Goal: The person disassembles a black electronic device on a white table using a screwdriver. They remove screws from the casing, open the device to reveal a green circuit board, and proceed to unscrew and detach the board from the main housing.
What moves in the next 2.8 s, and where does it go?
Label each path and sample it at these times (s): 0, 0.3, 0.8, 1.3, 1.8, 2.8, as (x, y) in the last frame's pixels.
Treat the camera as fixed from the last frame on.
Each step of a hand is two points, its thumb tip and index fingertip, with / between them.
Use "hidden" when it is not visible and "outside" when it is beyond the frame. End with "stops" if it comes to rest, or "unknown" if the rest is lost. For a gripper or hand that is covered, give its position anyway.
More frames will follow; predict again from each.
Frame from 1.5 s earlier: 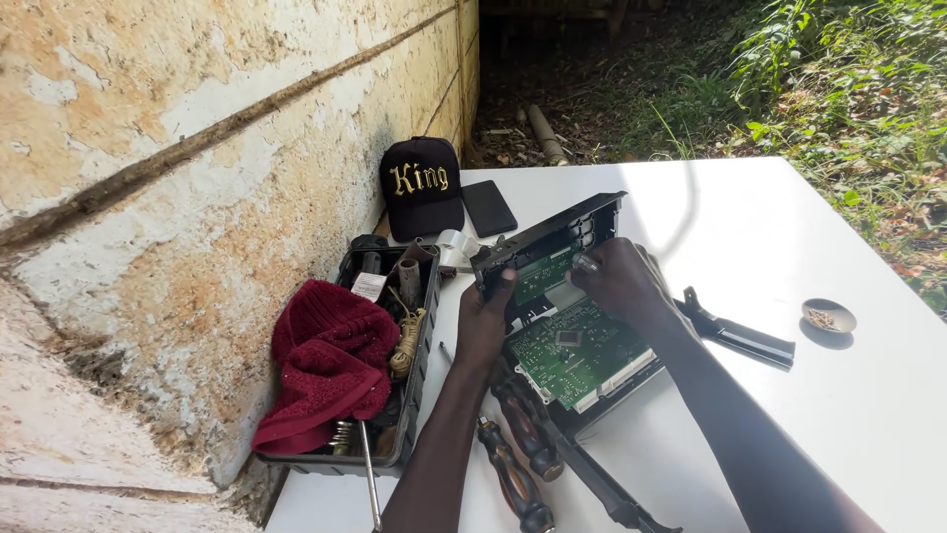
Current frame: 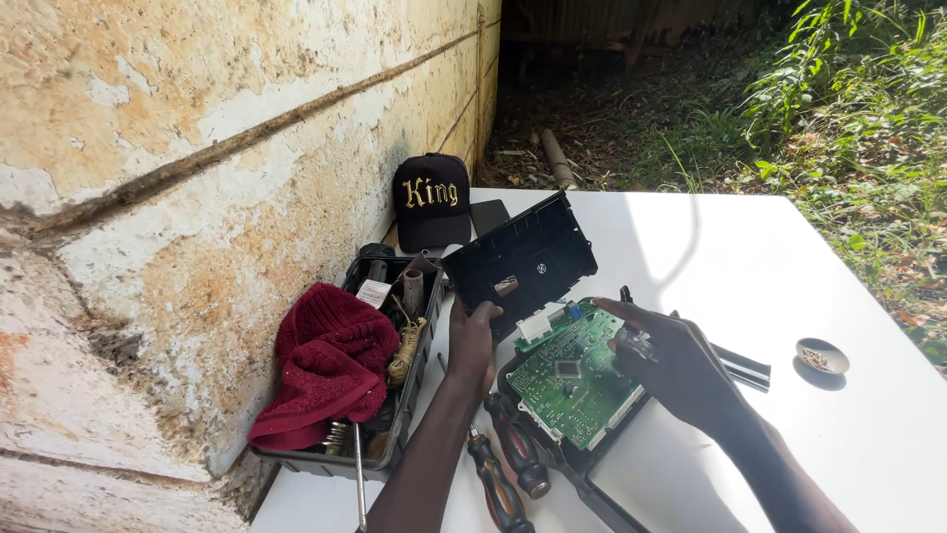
black plastic device cover: (521, 264) (526, 257) (506, 245) (504, 243) (504, 248) (486, 244)
device housing with green circuit board: (577, 378) (575, 375) (573, 378) (574, 377) (580, 375) (573, 319)
clear-handled screwdriver: (639, 345) (628, 355) (619, 355) (617, 358) (652, 370) (623, 410)
left hand: (501, 307)/(488, 286) (494, 295)/(485, 270) (485, 293)/(473, 260) (480, 299)/(458, 259) (477, 300)/(461, 258) (479, 297)/(448, 259)
right hand: (621, 348)/(597, 304) (624, 357)/(604, 298) (615, 357)/(597, 336) (617, 361)/(601, 352) (625, 372)/(618, 356) (595, 421)/(619, 404)

